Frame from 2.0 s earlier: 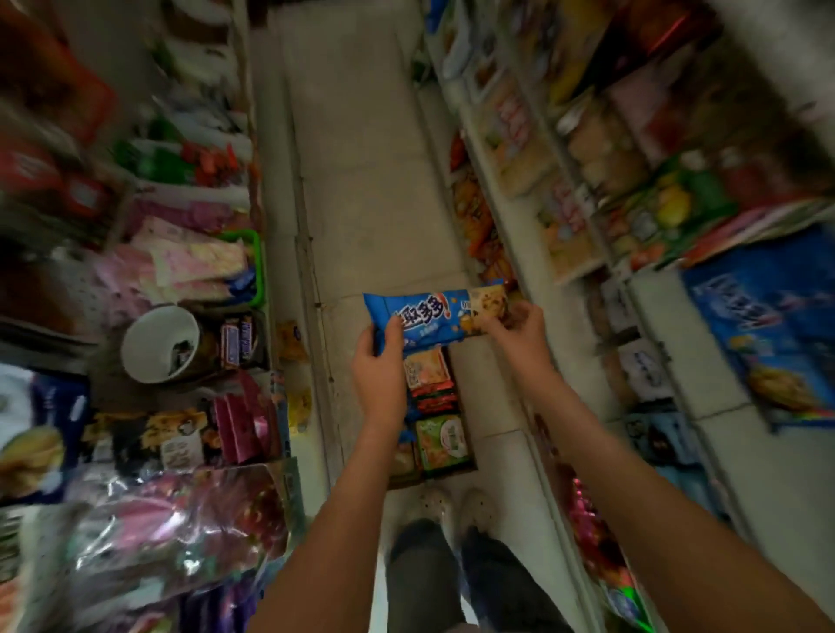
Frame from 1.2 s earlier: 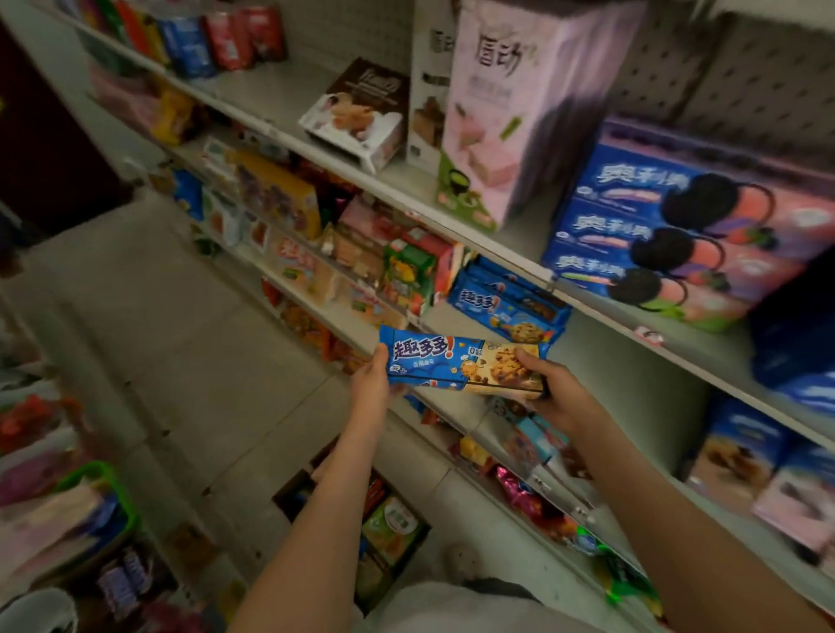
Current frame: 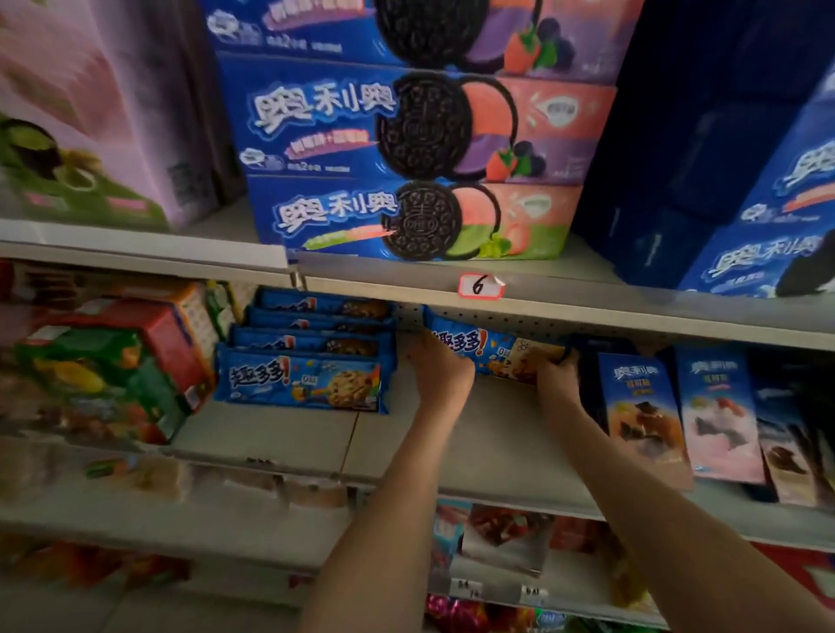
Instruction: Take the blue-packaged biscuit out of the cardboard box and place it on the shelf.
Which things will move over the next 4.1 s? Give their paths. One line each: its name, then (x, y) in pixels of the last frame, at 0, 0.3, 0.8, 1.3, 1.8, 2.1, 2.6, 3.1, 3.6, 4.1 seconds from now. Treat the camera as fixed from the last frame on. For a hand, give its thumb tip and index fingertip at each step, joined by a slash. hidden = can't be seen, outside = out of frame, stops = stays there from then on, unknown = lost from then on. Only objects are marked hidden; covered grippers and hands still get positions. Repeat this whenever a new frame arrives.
blue chocolate chip biscuit pack: hidden hidden hidden outside outside outside outside outside outside (348, 539)
left hand: (453, 360)/(436, 333) (455, 355)/(423, 324) (462, 370)/(451, 344) outside outside outside outside outside outside/(57, 593) (330, 481)/(334, 419)
right hand: (533, 353)/(558, 341) (503, 355)/(551, 328) (482, 384)/(527, 346) outside outside outside outside outside (146, 593)/(79, 548) (370, 476)/(343, 415)

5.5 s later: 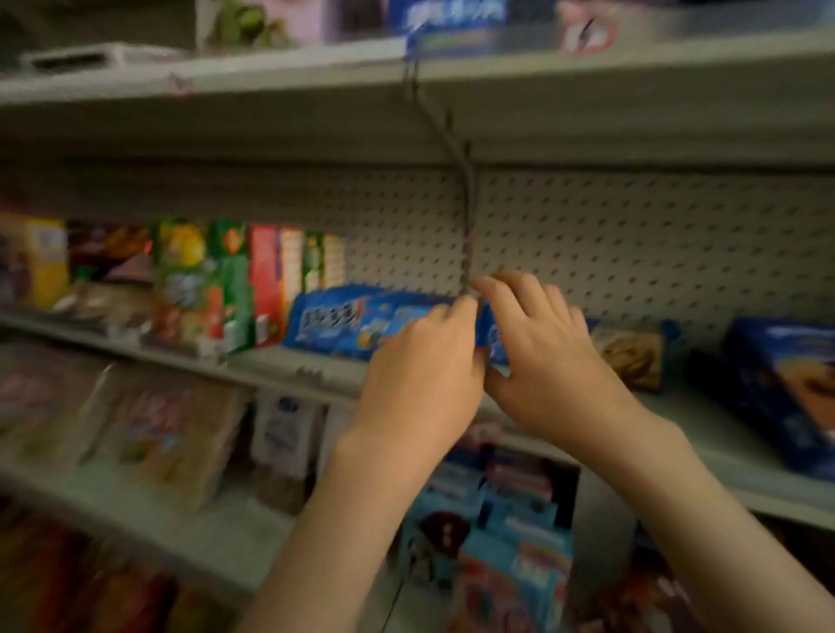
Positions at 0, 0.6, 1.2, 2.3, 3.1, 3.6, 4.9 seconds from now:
blue chocolate chip biscuit pack: hidden hidden outside outside outside (91, 281) (583, 341)
left hand: (484, 329)/(483, 298) outside outside outside outside (180, 277)/(200, 277) (522, 329)/(484, 314)
right hand: (473, 352)/(467, 277) outside outside outside outside (273, 255)/(245, 266) (657, 336)/(669, 340)

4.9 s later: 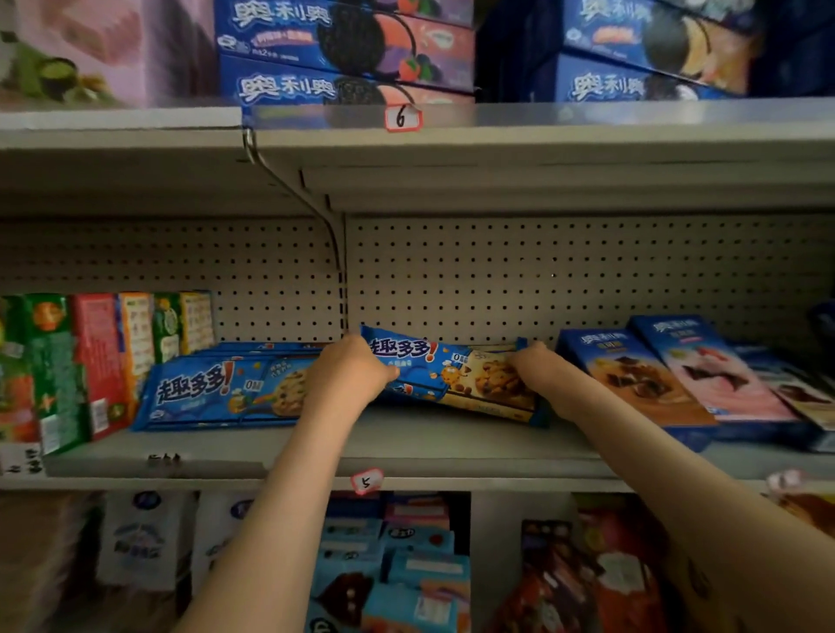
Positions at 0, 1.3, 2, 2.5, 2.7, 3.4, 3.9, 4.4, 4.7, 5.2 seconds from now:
blue chocolate chip biscuit pack: hidden hidden hidden hidden hidden hidden hidden outside (117, 382) (442, 349)
left hand: (399, 366)/(363, 357) (282, 451)/(282, 430) unknown
right hand: (511, 354)/(522, 355) (287, 446)/(279, 391) outside unknown

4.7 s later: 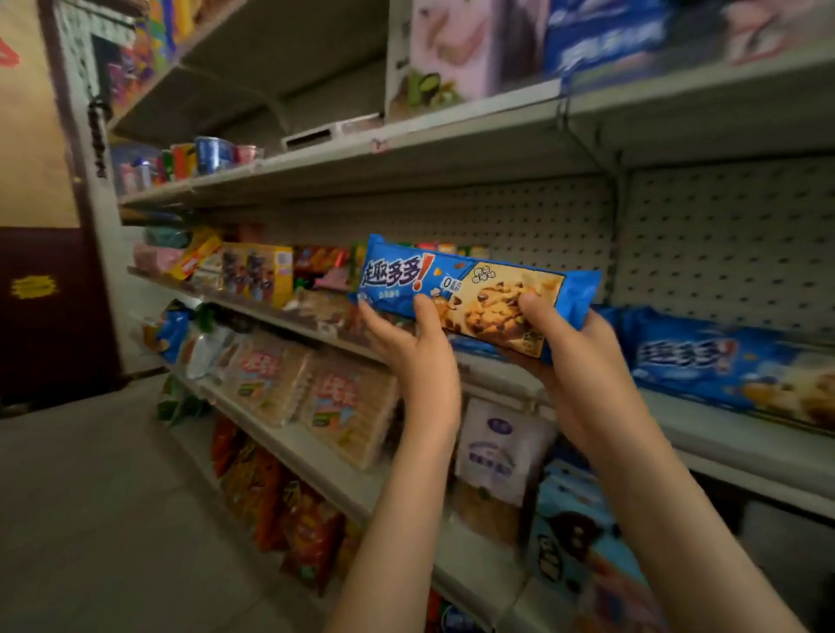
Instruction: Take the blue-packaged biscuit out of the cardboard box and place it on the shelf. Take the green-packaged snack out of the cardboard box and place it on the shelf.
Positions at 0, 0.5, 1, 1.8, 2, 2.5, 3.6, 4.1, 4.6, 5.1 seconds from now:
blue chocolate chip biscuit pack: (472, 298) (760, 321) (760, 387) (759, 388) (759, 391) (788, 403) hidden hidden hidden hidden
left hand: (421, 293)/(364, 289) (680, 310)/(600, 301) (689, 366)/(619, 337) (680, 363)/(630, 368) (680, 358)/(617, 342) (509, 394)/(507, 384) outside outside outside outside
right hand: (519, 296)/(513, 287) outside outside outside outside (527, 450)/(519, 408) outside outside outside outside

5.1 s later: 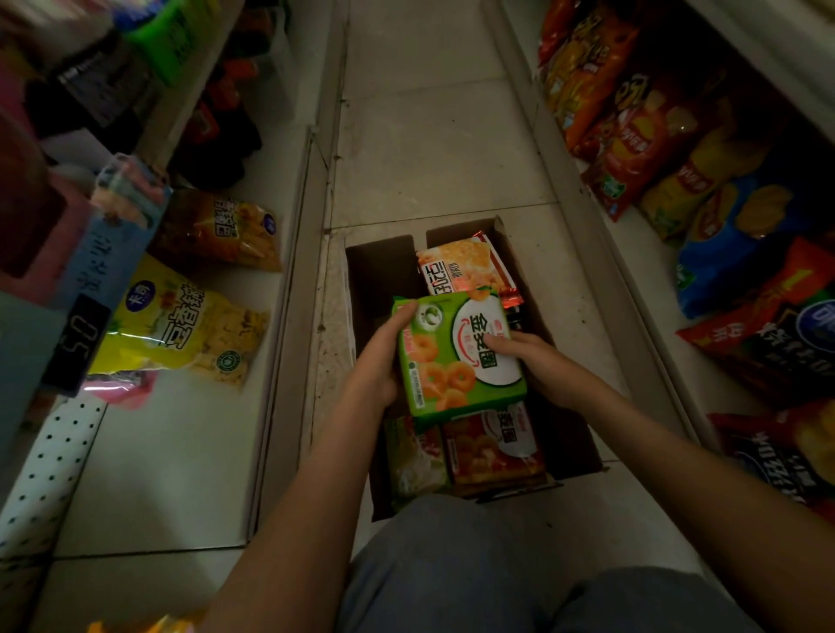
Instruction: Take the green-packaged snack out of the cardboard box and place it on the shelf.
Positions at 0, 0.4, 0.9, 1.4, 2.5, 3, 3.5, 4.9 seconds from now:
green ring snack pack: (459, 355) (466, 373) (482, 413) (450, 185) stops
open cardboard box: (459, 365) (459, 365) (459, 365) (459, 365) (468, 303) outside outside outside
left hand: (426, 307)/(442, 323) (419, 315)/(453, 340) (437, 391)/(451, 402) (435, 328)/(422, 312) (299, 299)/(304, 317) outside outside outside
right hand: (481, 341)/(469, 346) (485, 335)/(471, 354) (485, 376)/(493, 396) (521, 330)/(530, 287) (619, 278)/(611, 309) outside outside outside

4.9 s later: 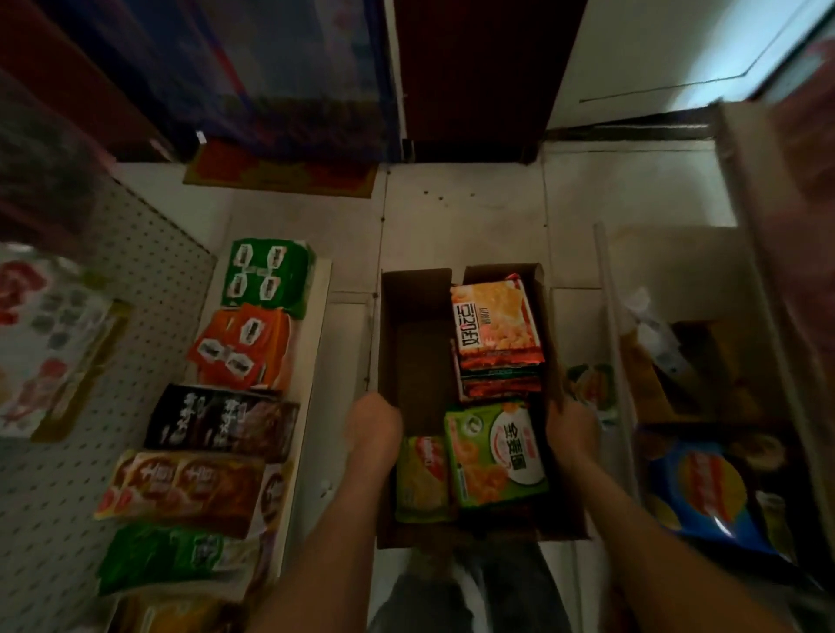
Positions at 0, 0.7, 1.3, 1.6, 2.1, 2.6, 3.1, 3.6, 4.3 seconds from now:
green ring snack pack: (494, 453) (494, 453) (494, 453) (494, 453) (450, 364) (460, 309) (564, 247) outside hidden
open cardboard box: (472, 407) (452, 332) (446, 333) (441, 330) (441, 330) (441, 330) (441, 330) (441, 330) hidden
left hand: (381, 406)/(384, 413) (399, 334)/(399, 339) (396, 338)/(391, 337) (440, 354)/(425, 340) (440, 363)/(426, 361) (439, 306)/(439, 312) (511, 248)/(530, 264) outside unknown
right hand: (555, 396)/(550, 411) (498, 336)/(496, 345) (492, 343)/(490, 349) (473, 351)/(483, 334) (459, 361)/(479, 359) (486, 303)/(496, 284) (609, 239)/(618, 241) unknown

